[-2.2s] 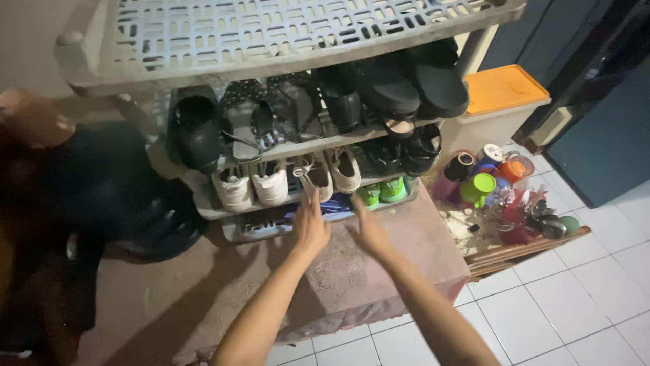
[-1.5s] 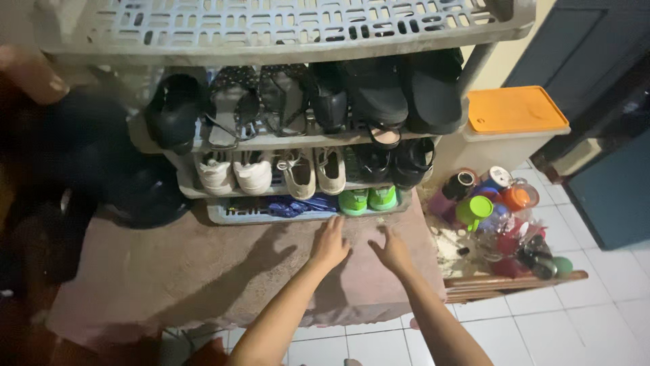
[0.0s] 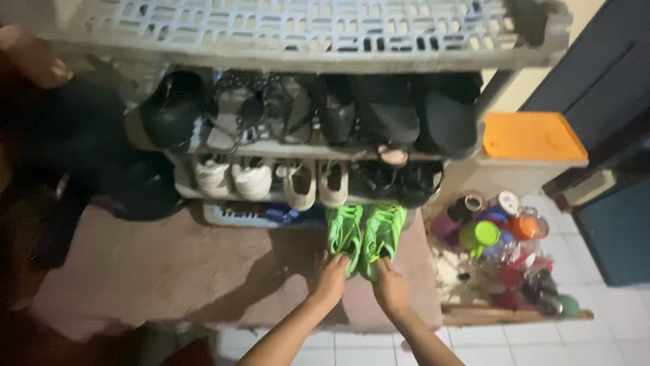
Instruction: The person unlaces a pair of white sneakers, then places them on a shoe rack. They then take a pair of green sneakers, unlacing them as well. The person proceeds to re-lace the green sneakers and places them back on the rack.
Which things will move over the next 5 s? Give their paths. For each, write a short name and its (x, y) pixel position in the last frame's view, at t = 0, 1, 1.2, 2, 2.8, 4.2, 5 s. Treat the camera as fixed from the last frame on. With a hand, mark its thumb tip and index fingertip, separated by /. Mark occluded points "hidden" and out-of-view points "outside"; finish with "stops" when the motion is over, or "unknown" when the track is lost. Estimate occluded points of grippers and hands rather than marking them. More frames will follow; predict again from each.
neon green sneaker: (344, 236) (263, 261) stops
neon green sneaker: (382, 236) (294, 272) (291, 273) (298, 280) (303, 279) (292, 270) (299, 268)
neon green shoelace: (383, 226) (296, 260) (293, 262) (303, 263) (304, 262) (314, 269) (304, 260)
left hand: (340, 268)/(347, 258) (254, 325)/(252, 307) (260, 324)/(254, 301) (302, 266)/(299, 263) (298, 261)/(298, 260) (262, 256)/(257, 245) (290, 271)/(284, 266)
right hand: (377, 274)/(377, 268) (296, 324)/(297, 316) (283, 322)/(298, 303) (316, 253)/(312, 251) (303, 270)/(300, 262) (384, 244)/(390, 239) (298, 260)/(299, 254)

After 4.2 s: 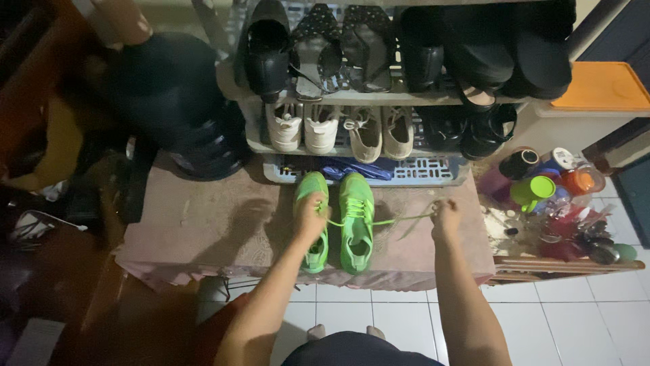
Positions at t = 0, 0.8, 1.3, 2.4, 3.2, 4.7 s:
neon green sneaker: (355, 222) (359, 221) (359, 220) (357, 221) (355, 222) (342, 218)
neon green shoelace: (374, 222) (360, 215) (376, 210) (377, 213) (359, 209) (342, 208)
left hand: (326, 209)/(321, 199) (348, 225)/(342, 221) (344, 222)/(339, 220) (349, 222)/(341, 214) (341, 186)/(340, 189) (321, 201)/(326, 196)
right hand: (440, 198)/(444, 194) (355, 215)/(355, 209) (416, 191)/(415, 191) (422, 197)/(436, 186) (367, 243)/(374, 244) (359, 241)/(363, 241)

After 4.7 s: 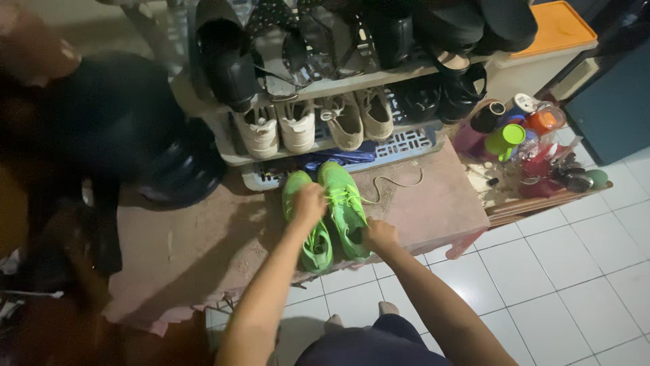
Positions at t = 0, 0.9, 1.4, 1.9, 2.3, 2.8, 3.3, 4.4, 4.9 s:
neon green sneaker: (344, 209) (347, 209) (347, 209) (347, 209) (347, 210) (351, 210) (355, 214) (358, 211) (363, 214)
neon green shoelace: (341, 199) (350, 196) (348, 196) (348, 197) (348, 196) (355, 196) (362, 198) (387, 198) (375, 207)
left hand: (320, 197)/(322, 191) (336, 181)/(340, 184) (332, 182)/(339, 186) (329, 183)/(338, 186) (328, 182)/(339, 184) (346, 180)/(346, 185) (354, 195)/(341, 190) (408, 183)/(407, 184) (353, 210)/(337, 194)
right hand: (366, 228)/(369, 227) (363, 227)/(370, 221) (359, 217)/(359, 216) (358, 212)/(361, 211) (358, 210)/(359, 208) (367, 207)/(366, 205) (371, 209)/(372, 207) (448, 159)/(446, 163) (427, 187)/(434, 182)

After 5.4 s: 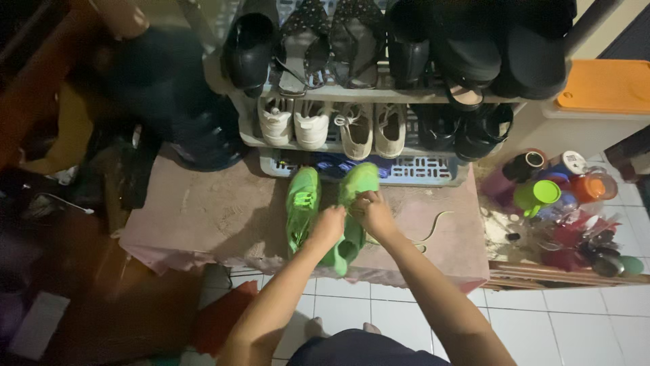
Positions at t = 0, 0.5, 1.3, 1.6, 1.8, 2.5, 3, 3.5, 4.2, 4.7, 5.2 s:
neon green sneaker: (351, 219) (357, 220) (362, 217) (359, 215) (351, 211) (358, 218) (363, 223) (357, 218) (373, 232) (377, 219) (380, 217)
neon green shoelace: (362, 211) (368, 209) (369, 204) (376, 198) (382, 199) (377, 203) (378, 203) (373, 203) (384, 218) (385, 235) (385, 233)
left hand: (344, 213)/(341, 216) (348, 210)/(344, 209) (351, 205)/(347, 203) (345, 205)/(341, 204) (336, 203)/(331, 203) (347, 207)/(343, 208) (354, 213)/(346, 214) (346, 207)/(340, 209) (356, 216)/(350, 222) (361, 218)/(354, 205) (381, 225)/(381, 211)
right hand: (356, 212)/(355, 204) (374, 202)/(375, 195) (371, 210)/(371, 195) (411, 183)/(416, 182) (435, 185)/(446, 169) (396, 190)/(398, 188) (404, 178)/(404, 177) (385, 202)/(393, 195) (373, 216)/(380, 212) (384, 208)/(388, 211) (388, 202)/(389, 204)

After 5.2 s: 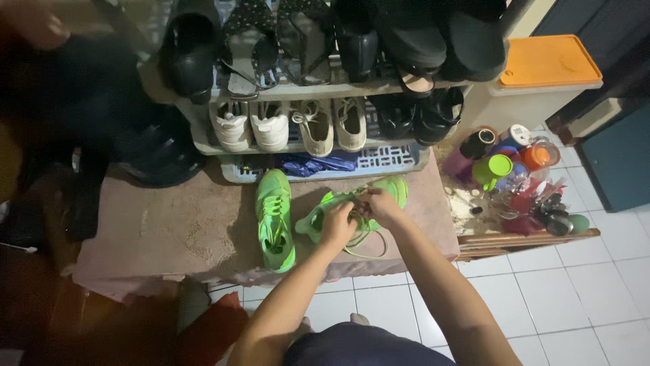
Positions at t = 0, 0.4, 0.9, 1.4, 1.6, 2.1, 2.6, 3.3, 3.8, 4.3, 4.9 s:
neon green sneaker: (352, 211) (360, 214) (358, 215) (354, 217) (357, 214) (356, 217) (364, 214) stops
neon green shoelace: (360, 227) (350, 224) (319, 216) (326, 208) (328, 215) (363, 208) (377, 207) (382, 209) (390, 214) (386, 215) (384, 211)
left hand: (355, 219)/(353, 205) (340, 212)/(344, 213) (292, 186)/(280, 178) (311, 196)/(310, 205) (316, 198)/(304, 191) (340, 237)/(339, 237) (350, 237)/(350, 236) (355, 236)/(356, 234) (353, 235)/(353, 233) (356, 237)/(355, 236) (361, 234)/(362, 226)
right hand: (359, 195)/(360, 198) (365, 193)/(361, 196) (364, 193)/(361, 195) (360, 198)/(355, 199) (361, 200)/(358, 199) (378, 194)/(378, 187) (403, 197)/(411, 198) (396, 212)/(398, 216) (426, 219)/(433, 215) (403, 223)/(404, 224) (398, 225)/(398, 222)

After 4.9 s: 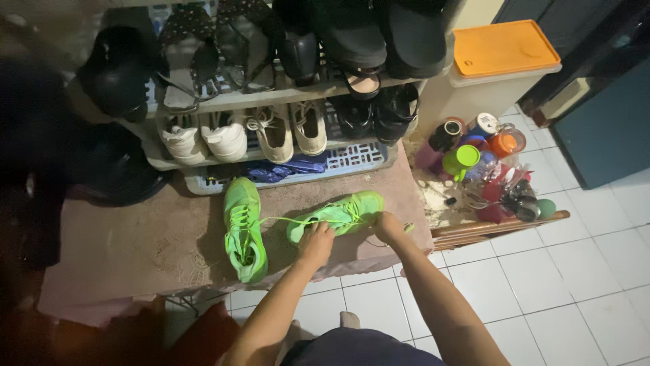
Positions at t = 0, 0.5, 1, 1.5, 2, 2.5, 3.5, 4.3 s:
neon green shoelace: (355, 212) (349, 215) (347, 214) (338, 213) (346, 211) (360, 211) (362, 214) (350, 209)
left hand: (330, 239)/(331, 231) (333, 239)/(338, 228) (333, 237)/(336, 229) (335, 236)/(339, 229) (330, 220)/(327, 217) (329, 218)/(326, 216) (330, 221)/(332, 218) (337, 232)/(338, 228)
right hand: (370, 225)/(370, 222) (366, 213)/(360, 215) (374, 228)/(378, 227) (344, 204)/(347, 203) (357, 207)/(363, 194) (432, 200)/(434, 197) (403, 220)/(406, 217) (347, 216)/(349, 215)

